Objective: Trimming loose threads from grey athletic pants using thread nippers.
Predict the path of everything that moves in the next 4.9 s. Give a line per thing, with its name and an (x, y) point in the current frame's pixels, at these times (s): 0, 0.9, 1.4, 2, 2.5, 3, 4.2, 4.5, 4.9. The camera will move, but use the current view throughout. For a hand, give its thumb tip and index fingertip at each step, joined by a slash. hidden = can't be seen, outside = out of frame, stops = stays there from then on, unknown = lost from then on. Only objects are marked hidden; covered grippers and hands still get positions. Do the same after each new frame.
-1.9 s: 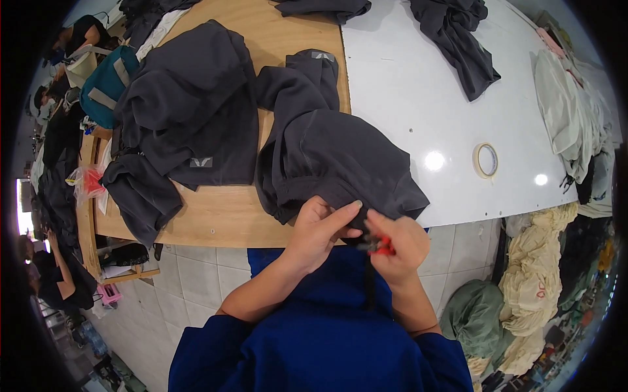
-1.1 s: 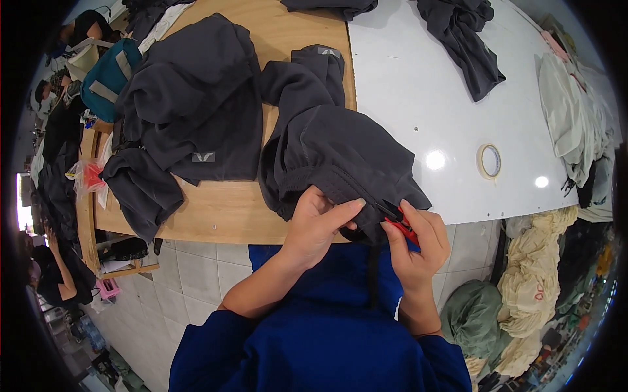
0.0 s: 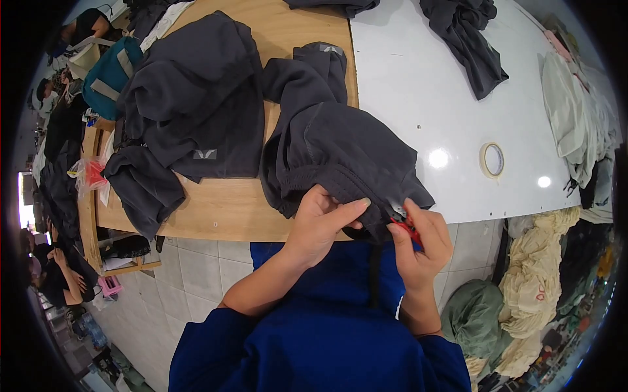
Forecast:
red thread nippers: (403, 224) (396, 239) (394, 237) (393, 234) (362, 291) (389, 234) (390, 261) (397, 242) (398, 239)
left hand: (360, 202)/(359, 187) (356, 203)/(361, 193) (354, 202)/(359, 198) (348, 189)/(354, 184) (346, 188)/(351, 182) (347, 190)/(353, 184) (342, 185)/(356, 175) (344, 188)/(355, 177) (347, 190)/(357, 180)
right hand: (389, 227)/(405, 206) (386, 219)/(391, 208) (382, 215)/(387, 198) (379, 232)/(393, 208) (357, 293)/(357, 268) (382, 236)/(392, 214) (359, 274)/(376, 240) (380, 237)/(396, 220) (382, 235)/(397, 221)

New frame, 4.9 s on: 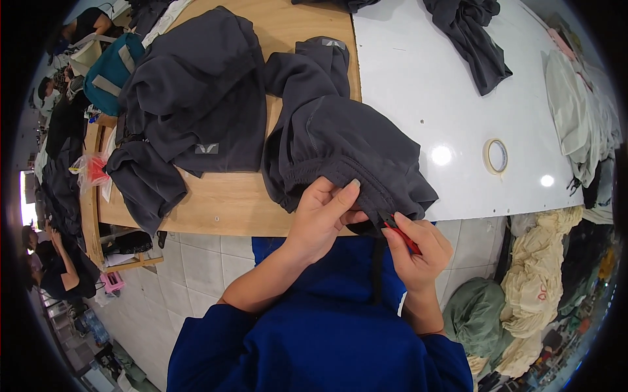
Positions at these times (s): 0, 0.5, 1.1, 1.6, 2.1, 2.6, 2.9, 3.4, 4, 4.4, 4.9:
red thread nippers: (400, 234) (399, 234) (396, 235) (400, 235) (392, 254) (402, 239) stops
left hand: (349, 184)/(359, 174) (357, 192)/(363, 188) (360, 197)/(366, 193) (358, 194)/(364, 186) (356, 192)/(357, 169) (363, 201)/(360, 170) (363, 202)/(360, 172) (365, 203)/(361, 172) stops

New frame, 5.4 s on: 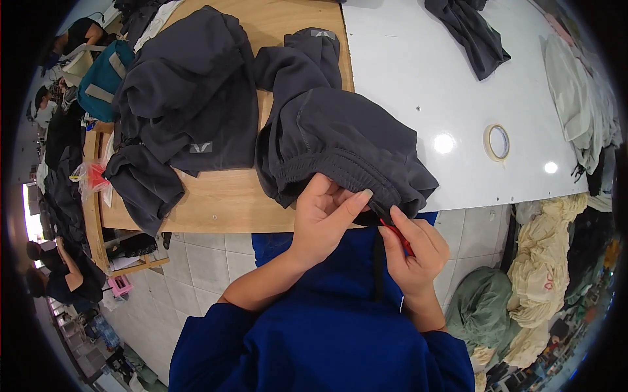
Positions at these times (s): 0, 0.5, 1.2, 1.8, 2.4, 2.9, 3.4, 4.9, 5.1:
red thread nippers: (394, 229) (423, 228) (410, 210) (407, 240) (407, 215) (406, 218) (399, 223) (346, 287) (399, 240)
left hand: (363, 197)/(358, 165) (361, 193)/(361, 166) (356, 185)/(358, 162) (351, 179)/(353, 157) (363, 189)/(361, 168) (357, 184)/(357, 167) stops
right hand: (383, 228)/(393, 211) (390, 227)/(419, 195) (391, 199)/(398, 198) (376, 248)/(392, 225) (389, 213)/(406, 192) (390, 216)/(407, 195) (387, 221)/(401, 200) (349, 291)/(346, 271) (378, 246)/(394, 220)

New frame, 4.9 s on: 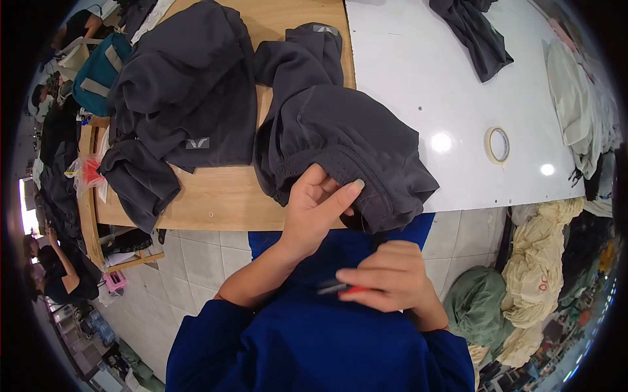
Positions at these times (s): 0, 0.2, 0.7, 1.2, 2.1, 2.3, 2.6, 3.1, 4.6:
red thread nippers: (346, 288) (400, 242) (401, 224) (402, 222) (402, 223) (402, 224) (402, 224) (409, 224) (415, 195)
left hand: (354, 188)/(354, 164) (356, 187)/(356, 163) (362, 195)/(360, 172) (363, 196)/(361, 172) (368, 204)/(360, 165) (369, 205)/(361, 167) (366, 205)/(359, 167) (351, 191)/(356, 171) (367, 208)/(369, 204)
right hand: (349, 292)/(346, 273) (379, 247)/(395, 222) (387, 219)/(401, 202) (388, 216)/(404, 199) (389, 221)/(405, 202) (386, 222)/(404, 203) (388, 222)/(405, 203) (382, 226)/(408, 203) (389, 192)/(384, 200)

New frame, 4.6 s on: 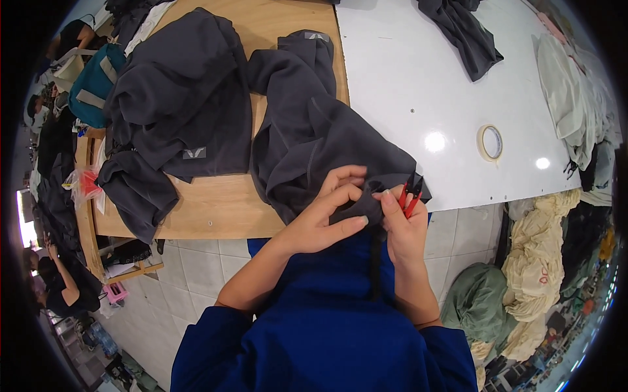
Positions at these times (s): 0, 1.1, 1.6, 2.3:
red thread nippers: (410, 197) (392, 228) (394, 231) (381, 243)
left hand: (364, 211)/(365, 207) (348, 211)/(348, 202) (353, 218)/(346, 208) (335, 219)/(349, 226)
right hand: (385, 195)/(381, 203) (380, 236)/(384, 209) (380, 237)/(384, 211) (366, 252)/(367, 224)

